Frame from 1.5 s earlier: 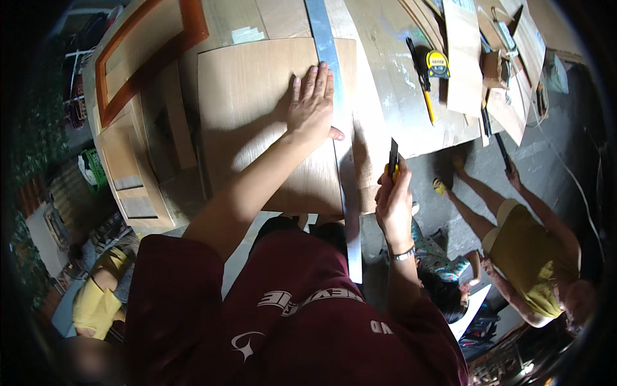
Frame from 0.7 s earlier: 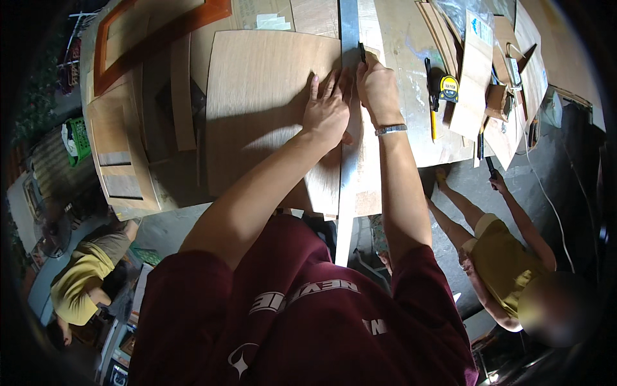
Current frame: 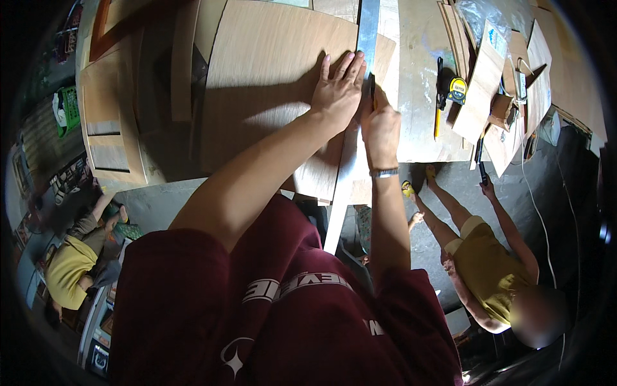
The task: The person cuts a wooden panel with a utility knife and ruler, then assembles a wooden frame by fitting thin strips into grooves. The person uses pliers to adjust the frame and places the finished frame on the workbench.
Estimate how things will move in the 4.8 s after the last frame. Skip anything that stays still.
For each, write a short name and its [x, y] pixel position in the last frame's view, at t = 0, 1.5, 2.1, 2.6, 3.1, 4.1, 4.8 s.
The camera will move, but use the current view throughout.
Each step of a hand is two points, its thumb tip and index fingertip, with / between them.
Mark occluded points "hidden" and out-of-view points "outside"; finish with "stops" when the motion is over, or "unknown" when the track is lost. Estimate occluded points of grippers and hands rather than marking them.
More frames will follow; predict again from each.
yellow and black utility knife: [371, 91] [379, 47] [361, 150] [390, 135] [379, 46] [355, 179] [418, 140]
long steel ruler: [354, 130] [354, 129] [352, 139] [354, 132] [352, 131] [351, 132] [414, 125]
left hand: [346, 114]/[362, 63] [349, 126]/[363, 66] [349, 122]/[362, 62] [347, 125]/[359, 63] [348, 125]/[362, 66] [345, 116]/[350, 53] [355, 70]/[353, 40]
right hand: [370, 97]/[374, 86] [378, 53]/[380, 45] [363, 155]/[367, 138] [383, 138]/[389, 121] [376, 54]/[377, 46] [346, 180]/[364, 168] [410, 138]/[418, 131]

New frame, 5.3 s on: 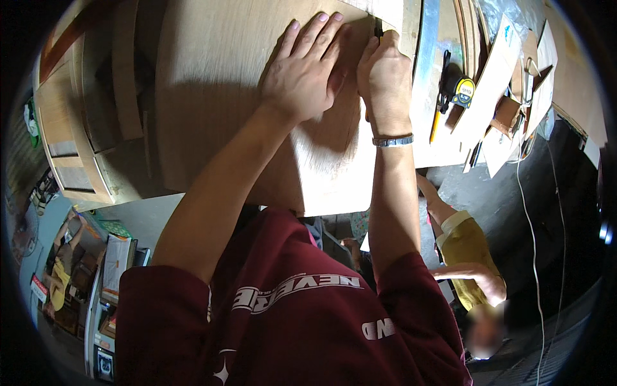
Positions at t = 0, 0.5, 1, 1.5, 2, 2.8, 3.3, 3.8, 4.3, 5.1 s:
yellow and black utility knife: [378, 31] [377, 26] [376, 28] [358, 118] [344, 165] [376, 25] [377, 24] [372, 51] [350, 145] [341, 90]
left hand: [336, 69]/[342, 31] [343, 69]/[343, 32] [345, 64]/[346, 31] [347, 58]/[344, 21] [347, 50]/[346, 13] [337, 71]/[341, 33] [341, 69]/[343, 34] [346, 63]/[346, 26] [346, 54]/[346, 18] [302, 53]/[300, 14]
right hand: [375, 39]/[384, 44] [373, 35]/[379, 40] [374, 41]/[377, 46] [353, 129]/[359, 137] [340, 172]/[346, 176] [373, 33]/[380, 40] [374, 34]/[378, 42] [368, 59]/[371, 69] [346, 155]/[352, 163] [333, 89]/[343, 83]

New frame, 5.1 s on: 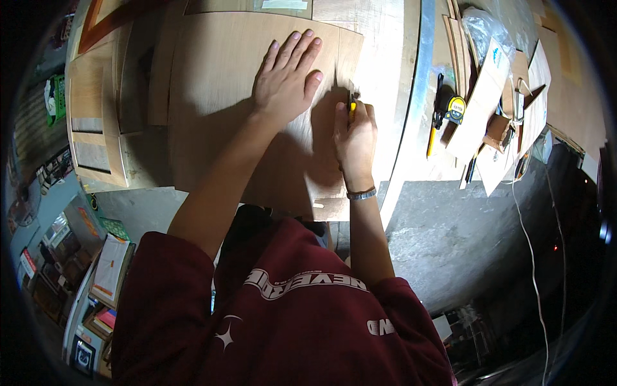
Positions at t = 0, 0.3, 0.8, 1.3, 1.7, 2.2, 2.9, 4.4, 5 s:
yellow and black utility knife: [351, 106] [355, 50] [348, 38] [347, 36] [348, 69] [339, 150] [352, 37] [350, 36] [349, 56]
left hand: [321, 73]/[322, 40] [315, 76]/[320, 48] [322, 75]/[317, 55] [325, 73]/[324, 50] [325, 73]/[326, 44] [326, 73]/[325, 39] [323, 77]/[324, 50] stops
right hand: [344, 104]/[353, 100] [352, 59]/[362, 60] [344, 46]/[353, 53] [347, 47]/[350, 52] [342, 76]/[350, 87] [335, 158]/[341, 167] [347, 47]/[357, 50] [348, 43]/[353, 51] [343, 63]/[352, 73]

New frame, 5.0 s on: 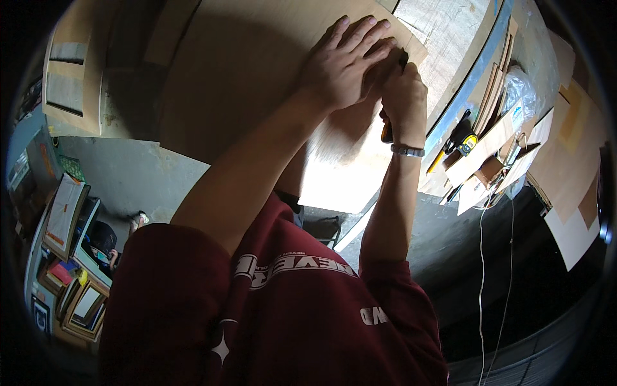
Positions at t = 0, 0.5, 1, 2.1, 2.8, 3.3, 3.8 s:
yellow and black utility knife: [403, 61] [386, 88] [353, 148] [417, 43] [371, 124] [378, 171] [404, 121]
narrow plywood offcut strip: hidden hidden hidden hidden hidden [374, 118] [373, 94]
left hand: [380, 68]/[390, 44] [378, 69]/[395, 43] [378, 73]/[392, 34] [372, 69]/[381, 44] [376, 67]/[386, 33] [374, 53]/[388, 27] [350, 2]/outside
right hand: [395, 65]/[396, 76] [383, 97]/[384, 107] [350, 151]/[353, 160] [405, 47]/[404, 56] [360, 127]/[361, 135] [358, 159]/[362, 162] [368, 104]/[383, 108]

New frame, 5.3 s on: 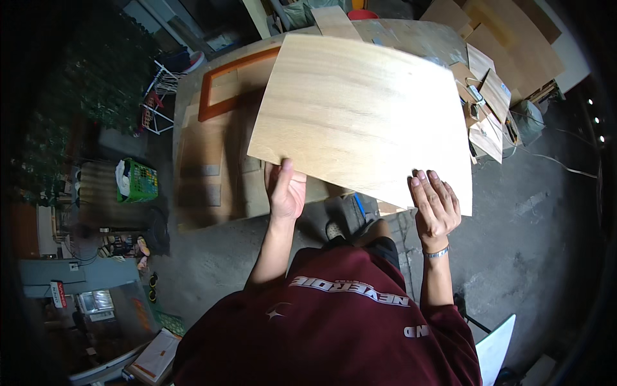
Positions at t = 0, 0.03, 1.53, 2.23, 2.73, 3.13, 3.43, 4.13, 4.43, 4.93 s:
thin plywood panel: [364, 118] [367, 120] [302, 168] [205, 186] [168, 181] [168, 179] [171, 176] [175, 180] [179, 184] [182, 180]
left hand: [286, 161]/[274, 132] [290, 165]/[279, 135] [275, 225]/[277, 209] [175, 212]/[177, 207] [139, 197]/[142, 193] [139, 194]/[142, 190] [140, 193]/[143, 189] [145, 196]/[148, 192] [150, 195]/[154, 191] [151, 196]/[155, 192]
right hand: [413, 187]/[412, 178] [414, 187]/[414, 180] [390, 134]/[397, 136] [259, 198]/[258, 193] [196, 193]/[199, 186] [197, 187]/[201, 184] [202, 187]/[206, 184] [207, 194]/[208, 189] [202, 202]/[205, 193] [204, 191]/[208, 188]

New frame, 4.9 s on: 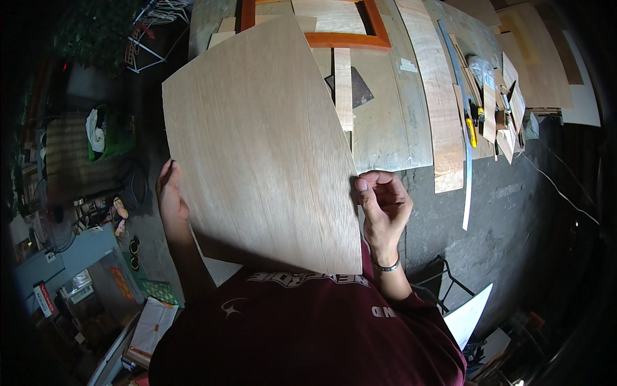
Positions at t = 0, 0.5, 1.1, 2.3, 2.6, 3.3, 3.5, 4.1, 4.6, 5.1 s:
thin plywood panel: [264, 150] [264, 148] [274, 130] [385, 125] [385, 125] [385, 125] [385, 132] [386, 129] stops
light wooden frame: hidden hidden hidden [244, 127] [236, 130] [385, 129] [376, 131] [365, 131] [372, 130] [376, 129]
left hand: [174, 163]/[176, 157] [173, 165]/[172, 158] [196, 139]/[196, 133] [198, 157]/[192, 156] [181, 172]/[182, 175] [328, 174]/[316, 148] [317, 182]/[312, 158] [308, 179]/[307, 163] [311, 177]/[310, 164] [317, 177]/[315, 163]
right hand: [358, 183]/[362, 179] [375, 173]/[368, 176] [371, 162]/[359, 165] [354, 158]/[352, 151] [306, 170]/[310, 162] [401, 197]/[419, 191] [391, 207]/[406, 196] [396, 208]/[407, 194] stops

